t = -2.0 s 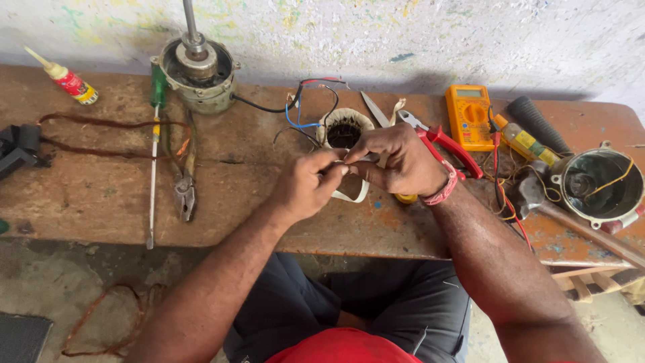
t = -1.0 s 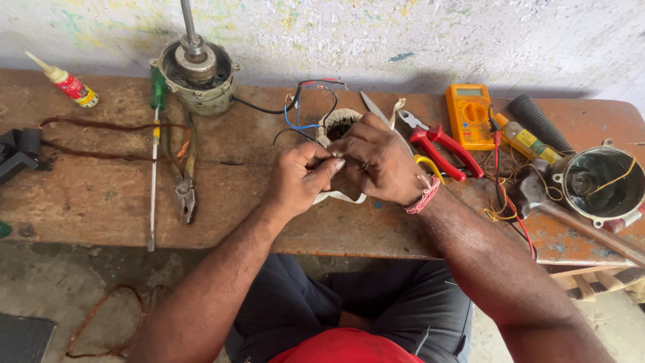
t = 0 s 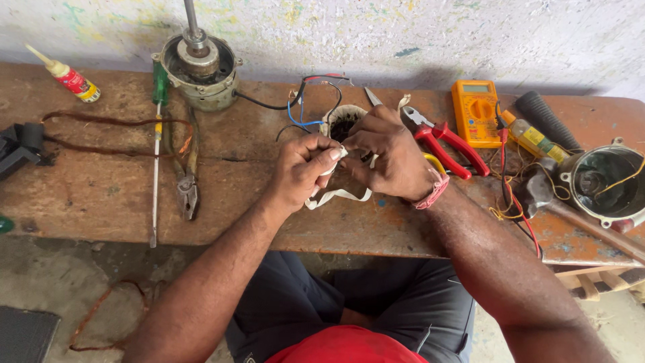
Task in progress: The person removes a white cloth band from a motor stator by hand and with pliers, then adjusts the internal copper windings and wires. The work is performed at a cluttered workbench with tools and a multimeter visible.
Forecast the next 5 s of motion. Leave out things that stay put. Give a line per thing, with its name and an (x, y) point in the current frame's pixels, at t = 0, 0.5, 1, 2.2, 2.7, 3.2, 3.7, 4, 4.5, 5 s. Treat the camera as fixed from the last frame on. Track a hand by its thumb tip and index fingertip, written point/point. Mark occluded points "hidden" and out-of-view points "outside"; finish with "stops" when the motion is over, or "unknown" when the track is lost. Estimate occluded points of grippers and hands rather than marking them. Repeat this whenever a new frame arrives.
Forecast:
long white cloth band: (343, 193) (343, 192) (342, 193) (340, 199) (377, 168) (372, 151) (364, 151) (363, 151) (365, 154) (382, 187)
left hand: (335, 153)/(339, 157) (335, 154)/(339, 154) (333, 157)/(337, 155) (337, 161)/(356, 146) (324, 161)/(318, 156) (326, 152)/(329, 159) (336, 149)/(326, 154) (334, 144)/(322, 150) (332, 141)/(320, 149) (335, 155)/(334, 145)
right hand: (354, 167)/(349, 153) (345, 168)/(355, 153) (347, 176)/(353, 154) (357, 184)/(345, 179) (371, 130)/(365, 133) (371, 102)/(359, 122) (361, 106)/(358, 126) (360, 110)/(360, 130) (361, 111)/(364, 131) (434, 154)/(449, 140)

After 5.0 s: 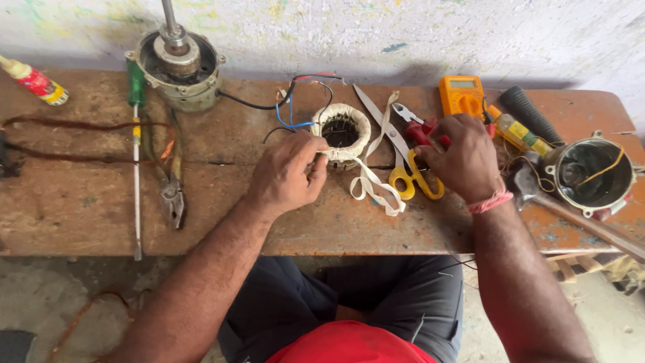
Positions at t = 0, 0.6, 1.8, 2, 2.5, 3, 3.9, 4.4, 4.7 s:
red-handled cutting pliers: (422, 129) (446, 119) (379, 109) (389, 115) (413, 102) (395, 149) (377, 151) (373, 153) (371, 154)
left hand: (324, 157)/(323, 147) (313, 159)/(313, 142) (365, 123)/(364, 123) (384, 130)/(376, 129) (331, 161)/(335, 141) (326, 159)/(327, 153) (331, 147)/(317, 160) (329, 147)/(323, 165) (329, 147)/(323, 164)
right hand: (422, 152)/(437, 138) (445, 137)/(465, 138) (397, 128)/(379, 151) (402, 129)/(378, 151) (418, 113)/(390, 101) (393, 191)/(386, 167) (403, 169)/(392, 139) (386, 174)/(389, 146) (391, 169)/(391, 147)

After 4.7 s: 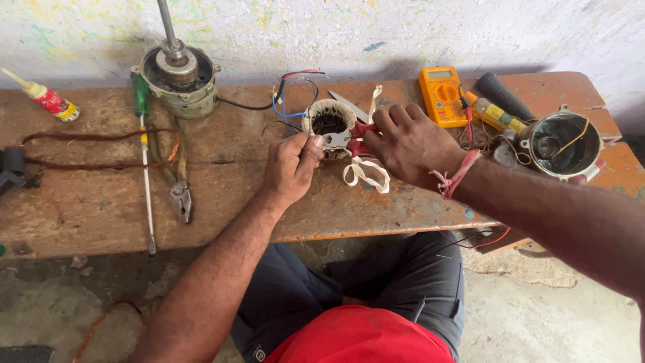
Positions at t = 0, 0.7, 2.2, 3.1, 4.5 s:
long white cloth band: (363, 171) (363, 171) (363, 171) (344, 171) (344, 164)
red-handled cutting pliers: (357, 139) (358, 138) (422, 126) (376, 143) (374, 141)
left hand: (319, 137)/(316, 155) (319, 139)/(314, 156) (342, 152)/(346, 147) (313, 156)/(315, 139) (318, 144)/(322, 149)
right hand: (376, 153)/(375, 133) (381, 152)/(384, 135) (407, 153)/(411, 138) (386, 171)/(387, 145) (390, 160)/(389, 133)

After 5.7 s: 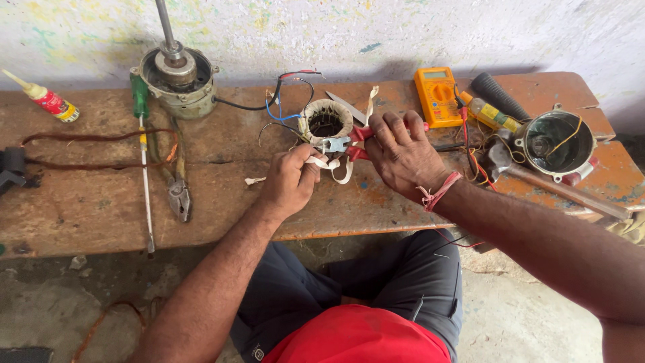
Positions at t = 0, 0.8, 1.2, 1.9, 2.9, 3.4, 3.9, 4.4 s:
motor stator with cloth-wrapped windings and lead wires: (326, 124) (326, 124) (326, 124) (326, 124) (325, 129) (323, 119) stops
long white cloth band: (337, 165) (337, 167) (337, 166) (348, 177) (349, 163) stops
red-handled cutting pliers: (357, 143) (359, 145) (360, 143) (382, 129) (431, 141) stops
left hand: (317, 161)/(322, 159) (317, 159)/(320, 156) (318, 158)/(318, 157) (337, 186)/(341, 181) (304, 146)/(299, 141) (314, 137)/(320, 114) (321, 151)/(315, 121) (321, 145)/(317, 124)
right hand: (375, 157)/(373, 137) (378, 157)/(379, 143) (382, 157)/(382, 140) (384, 153)/(393, 132) (346, 169)/(351, 132) (331, 152)/(320, 136) (332, 148)/(322, 132) (334, 151)/(333, 139)

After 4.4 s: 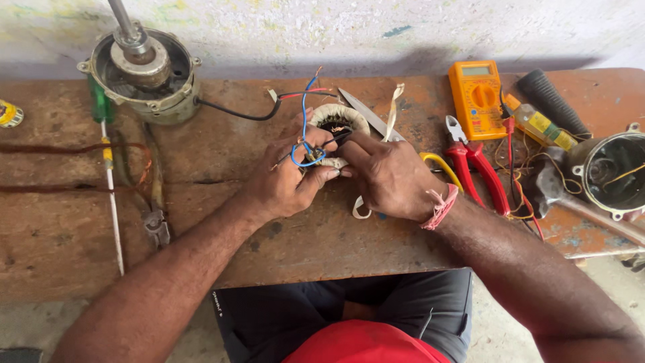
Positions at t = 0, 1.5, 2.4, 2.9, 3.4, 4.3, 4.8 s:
motor stator with cloth-wrapped windings and lead wires: (337, 134) (340, 142) (335, 139) (351, 151) (357, 139) (337, 145) (327, 145)
left hand: (334, 169)/(330, 143) (332, 189)/(316, 100) (348, 185)/(319, 99) (341, 172)/(350, 136) (353, 168)/(367, 146) (310, 125)/(298, 78) (304, 113)/(299, 76)
right hand: (350, 173)/(350, 160) (399, 105)/(408, 105) (353, 128)/(370, 142) (378, 151)/(357, 105) (378, 137)/(370, 92) (353, 147)/(353, 108) (349, 193)/(331, 167)

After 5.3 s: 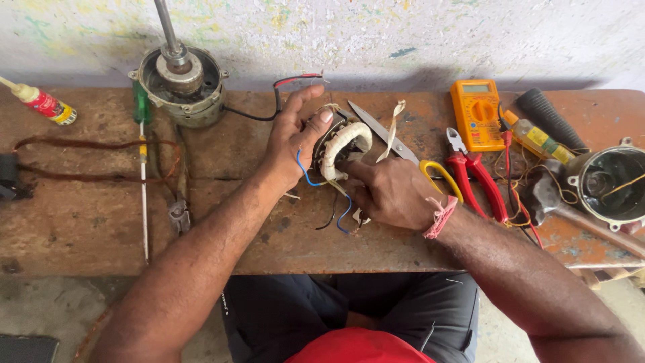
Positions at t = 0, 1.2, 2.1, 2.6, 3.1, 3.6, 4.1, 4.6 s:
motor stator with cloth-wrapped windings and lead wires: (341, 146) (348, 140) (350, 144) (332, 134) (334, 133) (332, 140) (341, 144) (339, 140)
left hand: (327, 114)/(324, 91) (338, 100)/(334, 122) (344, 162)/(357, 112) (349, 114)/(299, 124) (335, 98)/(320, 114) (329, 101)/(325, 114) (336, 103)/(327, 125) (328, 98)/(328, 118)
right hand: (354, 190)/(343, 168) (369, 149)/(376, 137) (370, 136)/(375, 121) (415, 97)/(420, 87) (347, 177)/(343, 144) (365, 171)/(354, 164) (369, 167)/(366, 163) (367, 159)/(363, 151)

